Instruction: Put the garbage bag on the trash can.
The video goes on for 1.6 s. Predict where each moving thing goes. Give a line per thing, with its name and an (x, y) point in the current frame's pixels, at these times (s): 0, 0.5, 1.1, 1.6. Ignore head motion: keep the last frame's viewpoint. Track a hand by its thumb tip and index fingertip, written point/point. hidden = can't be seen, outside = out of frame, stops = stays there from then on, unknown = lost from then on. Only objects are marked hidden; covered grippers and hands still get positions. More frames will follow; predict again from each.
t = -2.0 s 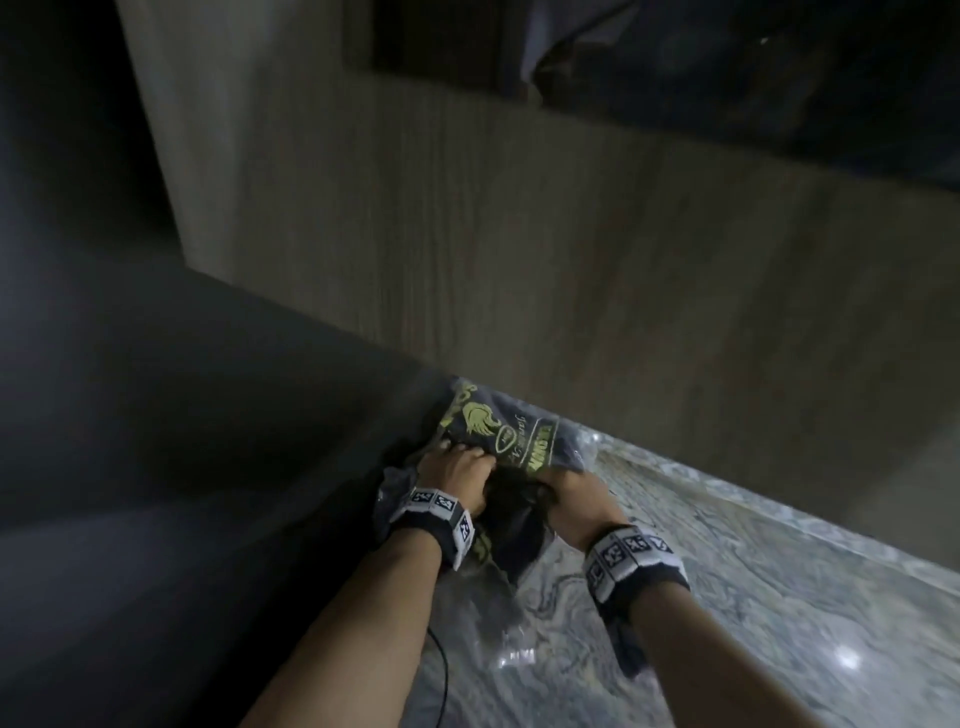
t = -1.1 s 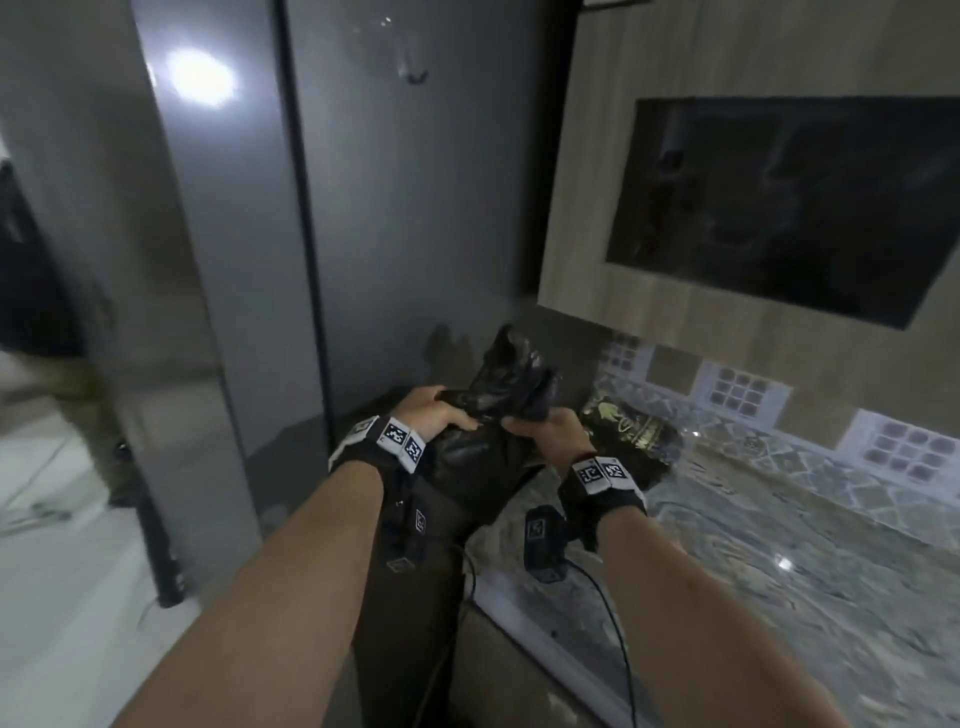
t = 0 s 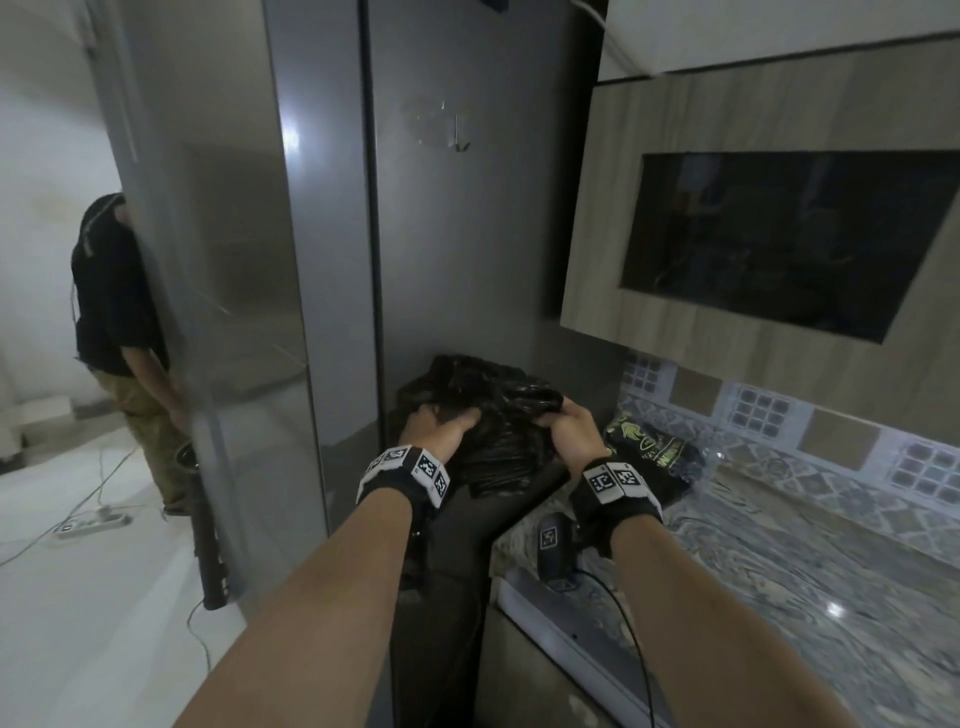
black garbage bag: (487, 423) (485, 432) (489, 497) (489, 527)
left hand: (484, 412)/(444, 413) (455, 428)/(464, 424) (478, 449)/(484, 439) (476, 448)/(456, 444)
right hand: (540, 427)/(525, 401) (534, 424)/(509, 408) (494, 444)/(510, 437) (490, 454)/(506, 451)

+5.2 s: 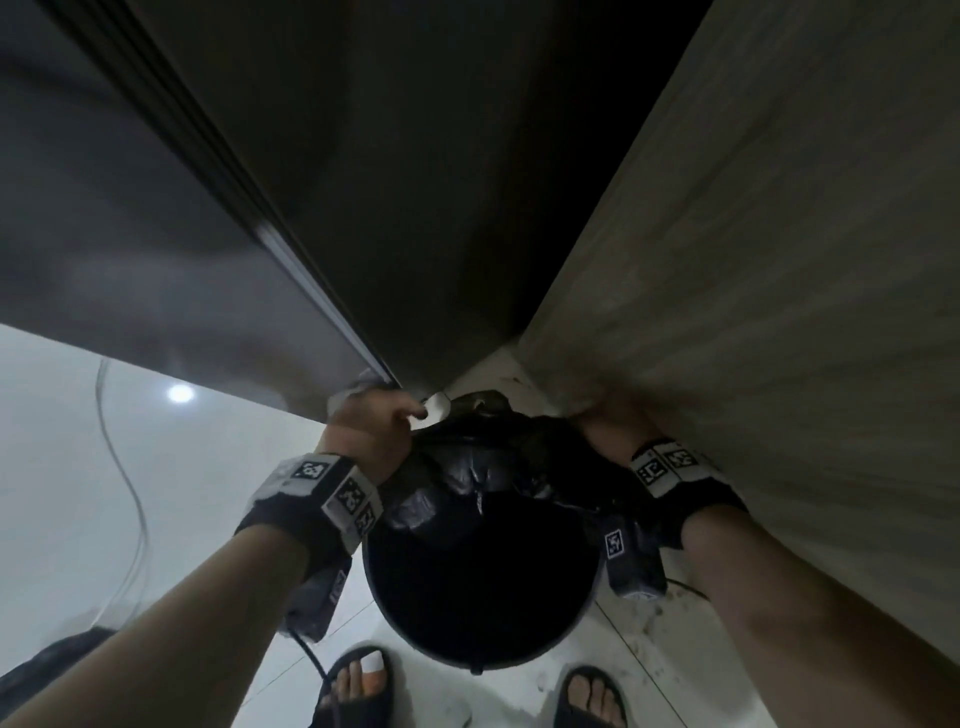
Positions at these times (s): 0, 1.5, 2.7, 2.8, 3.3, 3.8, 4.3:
black garbage bag: (480, 462) (491, 486) (488, 519) (492, 520) (484, 541) (463, 514) (475, 532)
left hand: (404, 421)/(422, 417) (392, 612)/(405, 610) (412, 461)/(388, 425) (440, 458)/(436, 402) (468, 507)/(476, 465) (466, 592)/(446, 571) (404, 466)/(405, 432)
right hand: (574, 413)/(571, 403) (604, 580)/(609, 592) (573, 462)/(592, 437) (539, 441)/(545, 392) (499, 452)/(485, 435) (468, 492)/(474, 453) (558, 461)/(560, 446)

